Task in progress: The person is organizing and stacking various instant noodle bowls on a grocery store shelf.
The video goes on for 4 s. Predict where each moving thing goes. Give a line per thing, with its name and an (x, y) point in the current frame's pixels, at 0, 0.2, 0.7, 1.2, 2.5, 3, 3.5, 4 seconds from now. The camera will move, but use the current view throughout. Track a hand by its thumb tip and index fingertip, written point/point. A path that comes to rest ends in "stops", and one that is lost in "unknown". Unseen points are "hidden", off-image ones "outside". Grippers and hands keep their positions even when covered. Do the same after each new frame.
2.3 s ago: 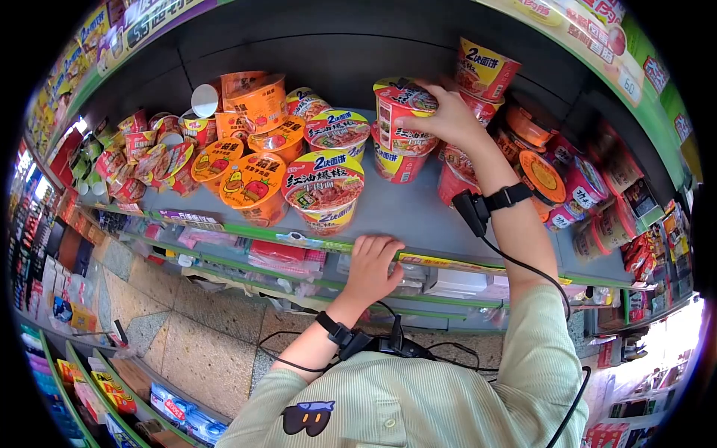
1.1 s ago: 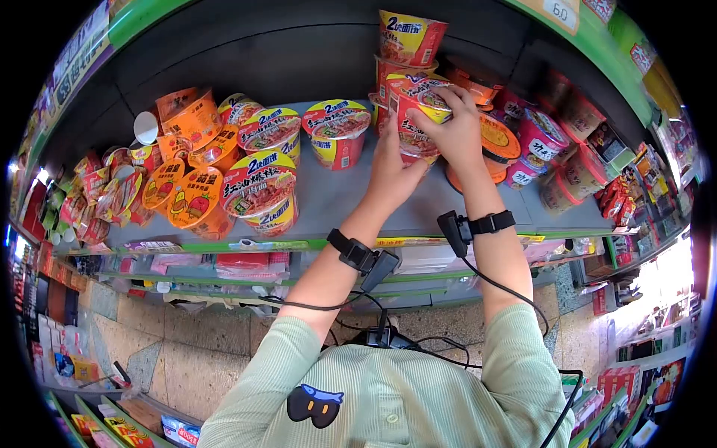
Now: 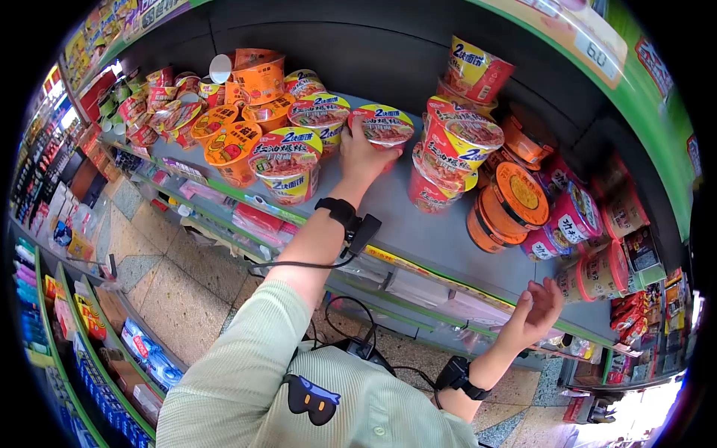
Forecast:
red and yellow noodle bowl: (380, 132) (385, 133) (384, 144) (365, 149) (481, 102) stops
left hand: (394, 152)/(358, 116) (398, 148)/(364, 117) (395, 149)/(359, 134) (361, 171)/(307, 150) (378, 130)/(361, 92) (283, 183)/(249, 152) (270, 190)/(249, 152) (270, 179)/(262, 148)
right hand: (526, 292)/(550, 281) (526, 303)/(548, 293) (523, 302)/(541, 291) (492, 271)/(516, 252) (482, 178)/(501, 153) (319, 122)/(342, 88) (292, 127)/(322, 93) (301, 115)/(333, 89)

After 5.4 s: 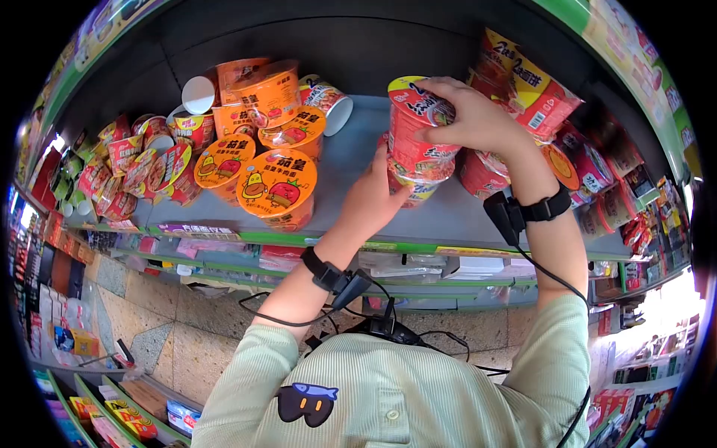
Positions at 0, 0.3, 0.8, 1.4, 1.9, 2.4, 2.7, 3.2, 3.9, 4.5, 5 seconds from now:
red and yellow noodle bowl: (418, 183) (434, 170) (436, 162) (439, 150) stops
red and yellow noodle bowl: (422, 125) (441, 119) (446, 111) stops
red and yellow noodle bowl: (325, 104) (325, 104) (325, 104) (325, 104) (322, 98) (328, 97) (331, 94) (342, 76) (368, 186) (421, 56) (459, 61)
left hand: (410, 189)/(382, 141) (430, 172)/(403, 128) (428, 165)/(399, 121) (356, 181)/(348, 156) (303, 207)/(295, 187) (302, 210)/(293, 187) (302, 210)/(294, 187) (308, 210)/(295, 187) (349, 203)/(282, 154) (422, 44)/(354, 17) (470, 63)/(422, 12)
right hand: (428, 132)/(421, 84) (452, 129)/(456, 100) (492, 109)/(491, 97) (369, 140)/(372, 108) (318, 102)/(350, 89) (319, 109)/(349, 87) (323, 112)/(358, 88) (339, 73)/(381, 82) (364, 255)/(425, 166) (501, 267)/(531, 223) (539, 282)/(562, 252)

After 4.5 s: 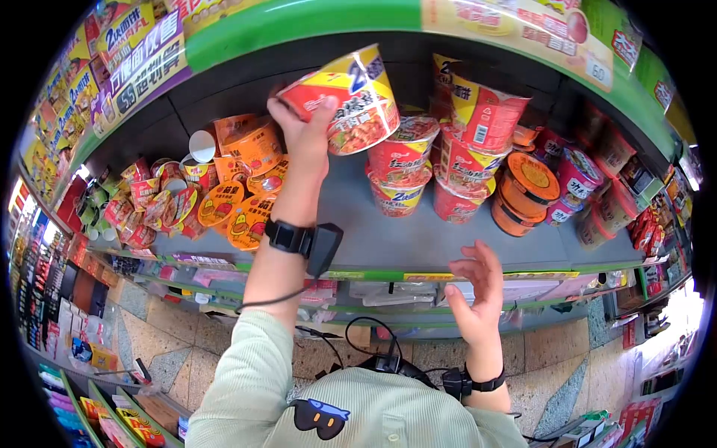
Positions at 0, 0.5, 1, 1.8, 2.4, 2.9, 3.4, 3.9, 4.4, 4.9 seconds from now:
red and yellow noodle bowl: (344, 103) (398, 94) stops
orange noodle bowl: (257, 147) (257, 147) (257, 147) (257, 147) (254, 148) (233, 156) (205, 175) stops
orange noodle bowl: (270, 179) (270, 179) (270, 179) (270, 179) (270, 179) (270, 179) (270, 179) (264, 174) (323, 149) (306, 148)
left hand: (331, 95)/(286, 82) (404, 94)/(351, 58) (403, 103)/(339, 65) (268, 249)/(267, 244) (207, 269)/(207, 262) (197, 262)/(196, 254) (207, 247)/(202, 234) (226, 251)/(224, 240) (230, 248)/(229, 237) (234, 246)/(233, 236)
right hand: (444, 288)/(476, 241) (504, 303)/(531, 268) (510, 304)/(534, 271) (357, 244)/(353, 204) (228, 149)/(246, 108) (207, 164)/(222, 136) (225, 162)/(251, 131) (260, 194)/(287, 157) (319, 148)/(338, 136) (306, 139)/(321, 128)

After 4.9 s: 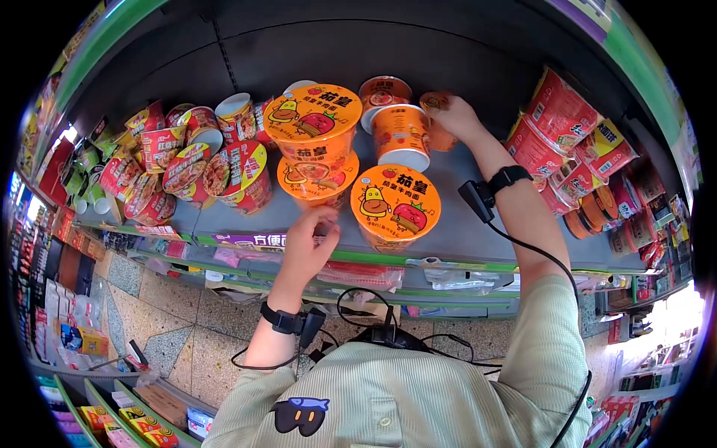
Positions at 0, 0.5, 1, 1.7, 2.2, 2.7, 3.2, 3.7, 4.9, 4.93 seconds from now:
orange noodle bowl: (395, 207) (395, 207) (388, 201) (384, 208) (454, 93) (450, 89) (455, 83) stops
orange noodle bowl: (401, 137) (369, 131) (392, 137) (392, 137) (392, 137) (392, 137) (392, 137) (406, 150) (457, 160) (457, 160)
left hand: (336, 229)/(334, 215) (335, 231)/(332, 216) (337, 231)/(334, 217) (337, 233)/(335, 220) (340, 235)/(338, 224) stops
right hand: (424, 107)/(431, 97) (380, 160)/(381, 142) (385, 239)/(390, 180) (382, 245)/(373, 178) (431, 75)/(437, 63) (423, 71)/(431, 66) (422, 100)/(441, 82) (398, 158)/(432, 116) (435, 166)/(456, 148) (435, 166)/(456, 148)

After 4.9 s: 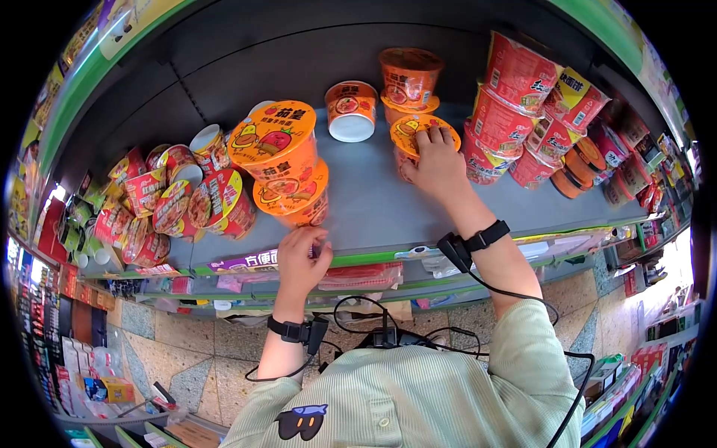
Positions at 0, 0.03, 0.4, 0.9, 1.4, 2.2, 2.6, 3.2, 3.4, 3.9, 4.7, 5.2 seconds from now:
orange noodle bowl: (273, 141) (273, 141) (273, 141) (273, 141) (273, 141) (273, 141) (273, 141) (273, 141) (273, 141) (273, 141) (266, 145) (349, 49)
orange noodle bowl: (422, 146) (422, 146) (423, 145) (420, 153) (417, 161) (417, 161) (417, 161) (424, 161) (423, 161) (423, 161) (428, 158) (428, 158)
orange noodle bowl: (351, 111) (351, 111) (351, 111) (343, 108) (354, 114) (421, 110) (424, 113) stops
left hand: (325, 245)/(323, 235) (325, 245)/(323, 235) (328, 245)/(323, 235) (328, 245)/(323, 237) (328, 247)/(323, 239) (329, 248)/(324, 239) (328, 247)/(324, 239) (326, 246)/(324, 238) (325, 244)/(322, 236) (310, 241)/(302, 232) (300, 172)/(225, 138) (354, 50)/(302, 49)
right hand: (404, 156)/(422, 134) (405, 156)/(422, 134) (406, 156)/(425, 133) (335, 117)/(332, 79) (349, 129)/(328, 105) (418, 140)/(414, 84) (422, 151)/(409, 111) (447, 148)/(476, 121) (432, 156)/(459, 132) (433, 165)/(454, 137) (293, 188)/(310, 121) (442, 242)/(454, 182)

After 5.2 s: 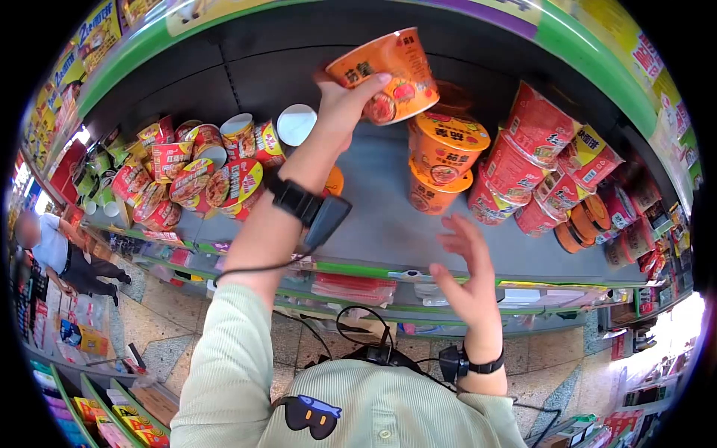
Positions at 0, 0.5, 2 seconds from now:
orange noodle bowl: (384, 76) (451, 73) (454, 76)
orange noodle bowl: (333, 181) (333, 181) (353, 135)
left hand: (389, 77)/(343, 65) (457, 77)/(418, 41) (336, 189)/(289, 132)
right hand: (432, 268)/(454, 215) (511, 304)/(534, 268) (346, 192)/(376, 126)

